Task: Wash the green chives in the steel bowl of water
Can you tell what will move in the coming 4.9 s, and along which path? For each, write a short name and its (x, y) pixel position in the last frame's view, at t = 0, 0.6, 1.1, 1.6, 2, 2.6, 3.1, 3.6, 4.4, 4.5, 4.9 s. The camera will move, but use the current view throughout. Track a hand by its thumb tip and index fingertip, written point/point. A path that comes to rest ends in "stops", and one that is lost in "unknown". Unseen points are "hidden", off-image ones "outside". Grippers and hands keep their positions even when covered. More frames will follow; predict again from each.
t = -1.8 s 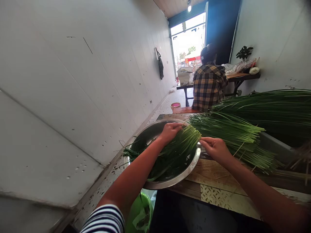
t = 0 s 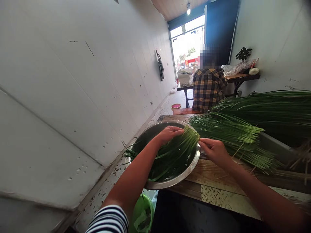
skewered bunch of green chives: (180, 148) (171, 162) (172, 162) (178, 149) (181, 146) stops
left hand: (183, 131)/(185, 133) (161, 119)/(163, 113) (176, 137)/(178, 136) (178, 132)/(179, 131) (180, 129)/(179, 127) (183, 129)/(182, 126) (183, 128)/(183, 126) (183, 128)/(182, 126) (185, 132)/(185, 128) (184, 129)/(184, 127) (186, 130)/(188, 130)
right hand: (199, 143)/(195, 143) (190, 176)/(182, 172) (190, 174)/(183, 171) (196, 149)/(193, 148) (199, 142)/(195, 143) stops

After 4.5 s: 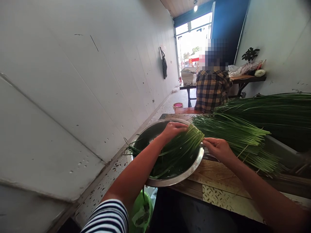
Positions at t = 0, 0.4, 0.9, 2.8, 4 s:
skewered bunch of green chives: (184, 145) (184, 146) (182, 145) (179, 90) (221, 118)
left hand: (188, 128)/(188, 126) (190, 129)/(191, 130) (189, 127)/(190, 128) (156, 111)/(152, 96) (169, 151)/(166, 154)
right hand: (202, 141)/(197, 142) (202, 141)/(198, 142) (204, 141)/(199, 141) (185, 46)/(198, 60) (229, 101)/(222, 110)

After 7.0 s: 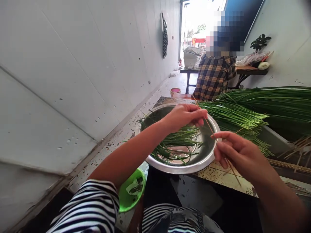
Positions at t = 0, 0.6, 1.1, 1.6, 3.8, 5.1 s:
thin bamboo skewer: (220, 148) (206, 136) (205, 134) stops
left hand: (209, 114)/(208, 123) (183, 132)/(183, 130) (187, 122)/(189, 122) (200, 127)/(197, 127) (165, 119)/(166, 115) (180, 135)/(181, 135)
right hand: (216, 139)/(211, 138) (198, 127)/(196, 129) (197, 128)/(197, 123) (196, 129)/(198, 120) (199, 125)/(197, 128) (199, 126)/(197, 129)

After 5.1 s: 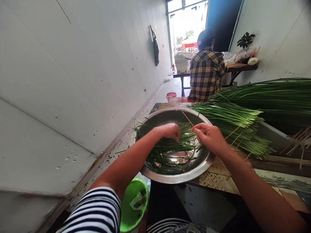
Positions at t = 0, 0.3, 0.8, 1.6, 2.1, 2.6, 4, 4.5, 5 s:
thin bamboo skewer: (200, 135) (200, 134) (201, 130) (199, 130) (198, 130) (199, 130) (200, 130) (198, 130) (198, 129)
left hand: (177, 141)/(178, 140) (183, 131)/(185, 130) (185, 129)/(186, 128) (185, 115)/(185, 117) (185, 115)/(185, 117) (185, 116)/(184, 116) (177, 135)/(179, 135) (182, 112)/(182, 113) (184, 113)/(183, 114)
right hand: (193, 129)/(192, 132) (194, 129)/(193, 131) (197, 129)/(192, 126) (197, 129)/(192, 125) (197, 129)/(192, 126) (197, 129)/(192, 126) (196, 125)/(195, 125) (195, 127)/(193, 127) (195, 127)/(193, 130)

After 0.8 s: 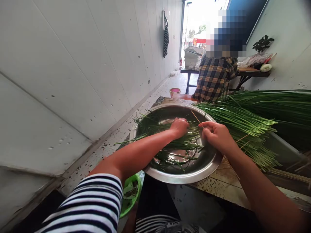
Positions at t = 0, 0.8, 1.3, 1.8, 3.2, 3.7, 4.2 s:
left hand: (188, 129)/(189, 128) (192, 114)/(190, 116) (192, 115)/(191, 116) (192, 115)/(190, 115) (179, 134)/(181, 134) (190, 111)/(188, 111) (191, 112)/(189, 113)

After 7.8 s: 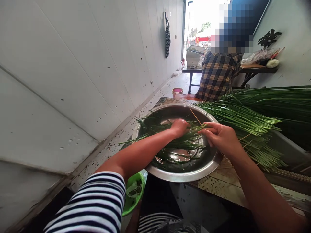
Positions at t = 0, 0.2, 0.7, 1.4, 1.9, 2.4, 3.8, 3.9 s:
thin bamboo skewer: (206, 132) (206, 132) (207, 131) (207, 130) (207, 130) (212, 130) (208, 131) (207, 131)
left hand: (189, 131)/(190, 129) (189, 122)/(191, 121) (193, 113)/(193, 111) (193, 113)/(194, 111) (193, 113)/(194, 111) (203, 126)/(206, 125) (191, 115)/(192, 113) (192, 114)/(192, 112)
right hand: (202, 131)/(201, 128) (203, 131)/(203, 135) (205, 128)/(204, 131) (204, 127)/(204, 133) (205, 128)/(204, 132) (207, 124)/(205, 126) (204, 128)/(203, 131) (204, 128)/(202, 132)

